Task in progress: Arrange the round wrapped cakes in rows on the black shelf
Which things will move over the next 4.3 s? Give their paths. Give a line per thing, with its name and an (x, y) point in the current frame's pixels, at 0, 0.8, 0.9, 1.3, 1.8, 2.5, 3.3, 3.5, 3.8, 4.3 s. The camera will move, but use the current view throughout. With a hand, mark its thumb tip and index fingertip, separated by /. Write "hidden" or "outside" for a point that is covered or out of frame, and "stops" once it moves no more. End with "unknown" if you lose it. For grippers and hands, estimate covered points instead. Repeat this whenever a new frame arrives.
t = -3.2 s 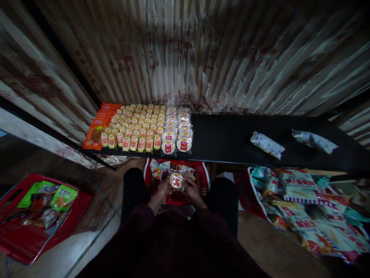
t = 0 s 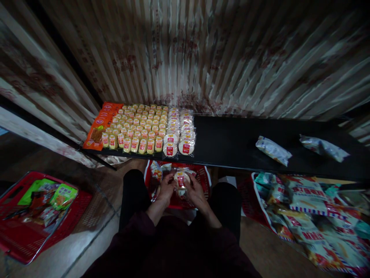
round wrapped cake with red label: (181, 181) (186, 161) (187, 158) (187, 153) (187, 152) stops
left hand: (178, 180)/(175, 174) (182, 163)/(181, 158) (183, 162)/(182, 156) (183, 164)/(181, 150) (182, 168)/(187, 157) stops
right hand: (185, 180)/(185, 173) (192, 163)/(192, 157) (192, 160)/(193, 155) (192, 155)/(192, 151) (193, 154)/(193, 150) (189, 153)/(195, 146) stops

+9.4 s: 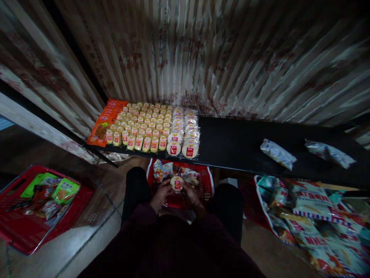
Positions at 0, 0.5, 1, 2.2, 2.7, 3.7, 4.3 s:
round wrapped cake with red label: (177, 184) (178, 183) (179, 182) (184, 180) (187, 176) (181, 166) (176, 154)
left hand: (173, 185)/(171, 180) (175, 184)/(172, 178) (175, 183)/(173, 177) (180, 182)/(178, 177) (182, 177)/(182, 173) (175, 166)/(176, 162) (170, 155)/(170, 150)

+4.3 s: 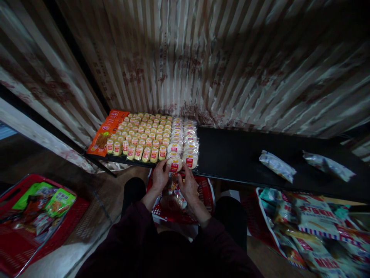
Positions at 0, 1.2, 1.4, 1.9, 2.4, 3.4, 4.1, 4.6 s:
right hand: (179, 174)/(183, 162) (182, 174)/(183, 164) (182, 174)/(182, 163) (185, 173)/(184, 162) (188, 169)/(187, 159) (188, 170)/(190, 159) (189, 165)/(193, 154) (189, 165)/(194, 154)

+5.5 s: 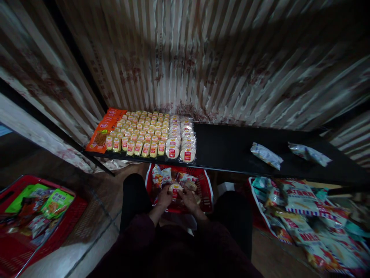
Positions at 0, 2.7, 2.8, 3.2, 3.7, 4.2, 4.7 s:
round wrapped cake with red label: (175, 191) (197, 203) (198, 200) (207, 189) (216, 149) (207, 124) (202, 120)
left hand: (172, 193)/(172, 187) (189, 210)/(190, 210) (190, 207)/(192, 205) (199, 186)/(200, 181) (208, 149)/(207, 145) (206, 128)/(201, 123) (207, 127)/(203, 122)

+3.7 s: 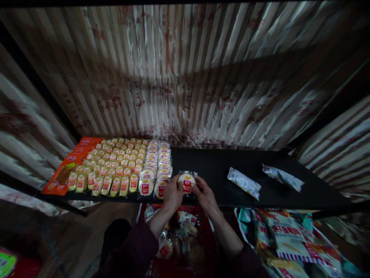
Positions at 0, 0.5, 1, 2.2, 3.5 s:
round wrapped cake with red label: (187, 184) (181, 152) (178, 146) stops
left hand: (180, 183)/(180, 176) (180, 155)/(176, 149) (183, 153)/(179, 147) (181, 150)/(180, 148) unknown
right hand: (192, 183)/(192, 176) (185, 150)/(187, 149) (181, 147)/(183, 147) (179, 148)/(180, 147) (186, 157)/(183, 153)

